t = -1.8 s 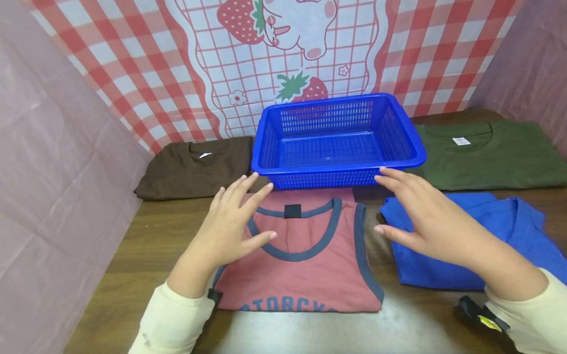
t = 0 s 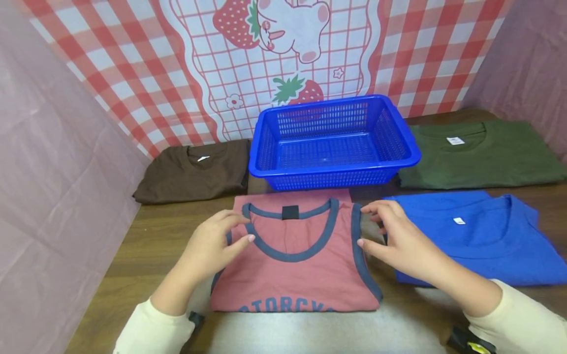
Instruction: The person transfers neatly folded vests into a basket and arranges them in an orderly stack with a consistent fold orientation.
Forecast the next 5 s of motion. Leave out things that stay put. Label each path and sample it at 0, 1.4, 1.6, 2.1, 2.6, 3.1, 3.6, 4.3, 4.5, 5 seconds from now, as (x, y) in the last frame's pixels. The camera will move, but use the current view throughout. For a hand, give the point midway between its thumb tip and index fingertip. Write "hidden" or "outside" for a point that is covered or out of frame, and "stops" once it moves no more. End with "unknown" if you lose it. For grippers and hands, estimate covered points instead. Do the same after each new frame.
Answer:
left hand: (256, 228) (240, 228) (245, 229) (244, 230) (243, 228) (242, 225) (239, 222) (236, 217) (235, 214) (234, 210)
right hand: (365, 226) (355, 225) (351, 223) (351, 224) (352, 223) (354, 218) (355, 214) (361, 209) (364, 206) (369, 202)

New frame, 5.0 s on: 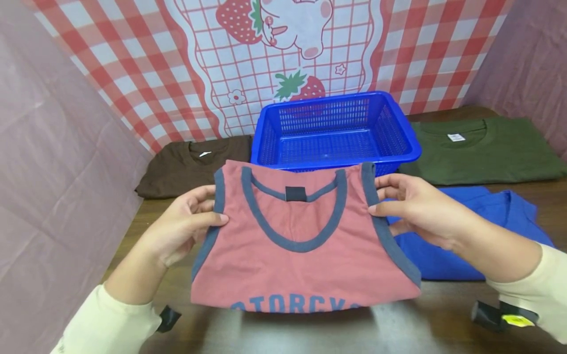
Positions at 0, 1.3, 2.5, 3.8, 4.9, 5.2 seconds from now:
pink vest with grey-blue trim: (300, 242) (307, 232) (316, 203) (325, 166) (332, 140) (331, 137)
left hand: (236, 203) (237, 191) (248, 166) (259, 136) (263, 116) (265, 113)
right hand: (370, 195) (384, 183) (389, 159) (395, 124) (403, 104) (398, 101)

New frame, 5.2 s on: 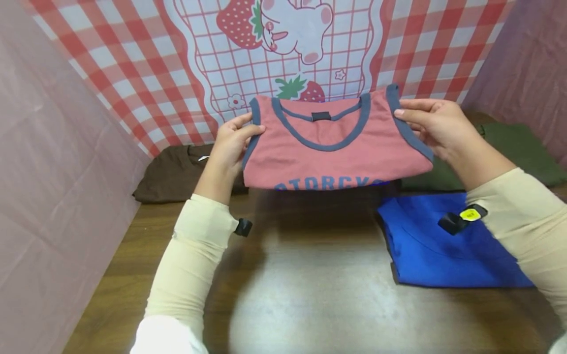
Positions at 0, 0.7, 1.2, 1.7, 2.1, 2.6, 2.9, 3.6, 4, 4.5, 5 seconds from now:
left hand: (265, 119) (271, 111) (275, 108) (276, 112) (278, 113) (280, 118) (280, 124) (282, 128) (280, 128) (281, 132) (284, 138)
right hand: (398, 108) (391, 101) (386, 98) (385, 102) (384, 108) (384, 108) (382, 114) (380, 117) (382, 116) (382, 122) (383, 125)

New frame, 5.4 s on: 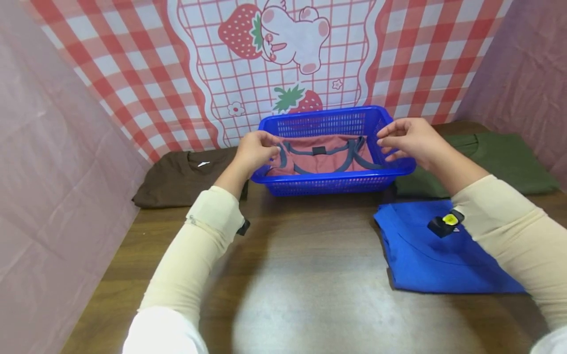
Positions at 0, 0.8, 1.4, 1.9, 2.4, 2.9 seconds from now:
left hand: (285, 147) (299, 158) (309, 171) (319, 183) (330, 193) (342, 207)
right hand: (381, 139) (397, 150) (406, 157) (414, 162) (428, 168) (444, 173)

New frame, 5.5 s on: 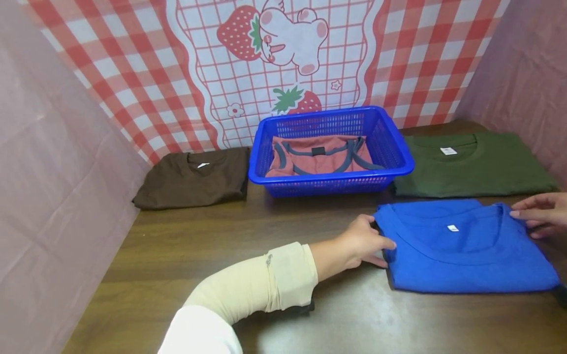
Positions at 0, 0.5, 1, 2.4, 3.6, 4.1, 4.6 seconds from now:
folded blue vest: (463, 247) (464, 246) (464, 247) (457, 244) (445, 231) (441, 220) (433, 204)
left hand: (390, 232) (400, 237) (405, 243) (391, 227) (376, 207) (369, 196) (359, 181)

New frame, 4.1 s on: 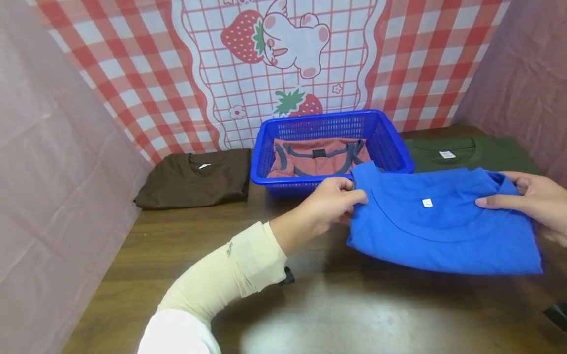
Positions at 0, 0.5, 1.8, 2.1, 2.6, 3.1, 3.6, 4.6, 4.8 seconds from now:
folded blue vest: (440, 221) (432, 205) (392, 179) (381, 177) (368, 172) (357, 166) (349, 153) (345, 134) (341, 132)
left hand: (369, 197) (360, 182) (324, 164) (317, 165) (305, 163) (295, 156) (296, 145) (296, 125) (295, 125)
right hand: (483, 189) (476, 176) (436, 151) (426, 149) (410, 145) (395, 141) (387, 128) (381, 111) (379, 110)

